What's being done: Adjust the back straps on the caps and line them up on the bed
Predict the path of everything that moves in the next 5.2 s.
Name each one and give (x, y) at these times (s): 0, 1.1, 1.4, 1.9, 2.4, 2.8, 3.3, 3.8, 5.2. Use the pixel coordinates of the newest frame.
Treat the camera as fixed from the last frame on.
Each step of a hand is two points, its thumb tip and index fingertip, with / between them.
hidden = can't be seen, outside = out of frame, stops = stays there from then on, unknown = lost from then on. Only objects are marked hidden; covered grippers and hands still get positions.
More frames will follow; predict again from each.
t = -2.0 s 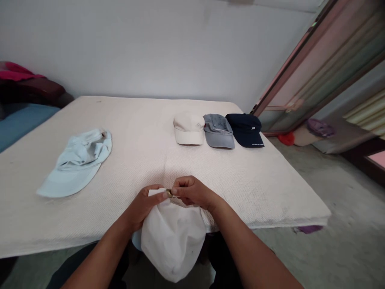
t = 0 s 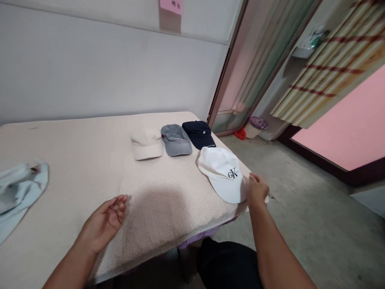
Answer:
light blue cap with pony logo: (18, 195) (18, 195) (5, 202) (128, 191) (129, 233) (116, 252) (122, 246) (128, 256) (129, 268)
left hand: (119, 202)/(120, 198) outside outside (93, 246)/(92, 254) (57, 222)/(80, 221) (48, 248)/(66, 229) (68, 249)/(76, 227) (88, 225)/(98, 225) (90, 227)/(99, 221)
right hand: (251, 177)/(248, 174) (92, 226)/(81, 233) (82, 229)/(79, 233) (130, 169)/(118, 172) (124, 212)/(118, 207) (124, 232)/(113, 231) (125, 213)/(118, 210) (122, 206)/(117, 202) (112, 206)/(115, 214)

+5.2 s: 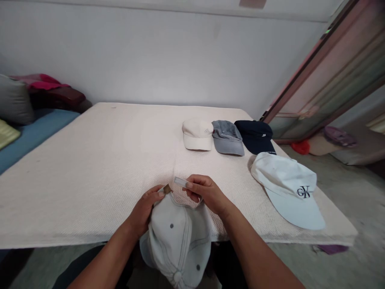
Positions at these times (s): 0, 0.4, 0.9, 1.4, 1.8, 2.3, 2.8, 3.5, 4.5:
light blue cap with pony logo: (178, 238) (177, 241) (176, 243) (177, 244) (177, 245) (176, 245) stops
left hand: (166, 194)/(171, 192) (167, 194)/(170, 195) (168, 198)/(168, 199) (167, 197)/(166, 200) (168, 198)/(167, 200) (169, 198)/(169, 199) (170, 200)/(171, 197) (170, 198)/(171, 199) (173, 203)/(172, 209)
right hand: (187, 183)/(187, 191) (186, 186)/(186, 194) (182, 196)/(184, 202) (182, 193)/(179, 197) (182, 193)/(183, 197) (182, 195)/(184, 200) (180, 198)/(181, 205) (178, 200)/(178, 207) (179, 207)/(182, 212)

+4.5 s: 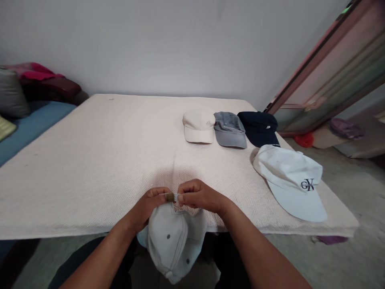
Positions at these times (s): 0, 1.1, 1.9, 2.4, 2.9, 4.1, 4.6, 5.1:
left hand: (173, 196)/(172, 202) (172, 198)/(171, 204) (172, 197)/(171, 200) (175, 198)/(180, 194) (172, 198)/(173, 197) (168, 197)/(170, 197) stops
right hand: (179, 200)/(182, 206) (177, 201)/(181, 207) (176, 197)/(177, 198) (176, 196)/(168, 193) (176, 196)/(170, 192) (177, 195)/(180, 201) (174, 194)/(183, 198) (178, 192)/(184, 198)

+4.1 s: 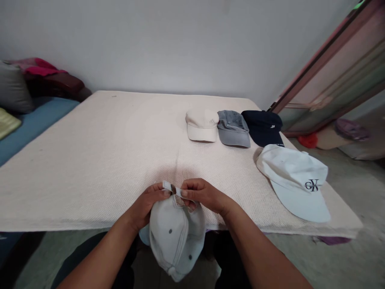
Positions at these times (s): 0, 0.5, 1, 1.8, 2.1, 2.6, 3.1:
light blue cap with pony logo: (176, 237) (177, 234) (179, 236) (224, 196) (223, 179) (215, 185) (215, 185)
left hand: (172, 194)/(173, 194) (176, 198)/(174, 197) (176, 189)/(172, 196) (201, 169)/(206, 170) (207, 156)/(205, 151) (193, 155)/(172, 136) (152, 153)/(79, 107)
right hand: (182, 193)/(184, 199) (178, 192)/(186, 196) (182, 189)/(187, 195) (249, 156)/(243, 156) (246, 148)/(241, 147) (238, 141)/(248, 124) (213, 134)/(250, 89)

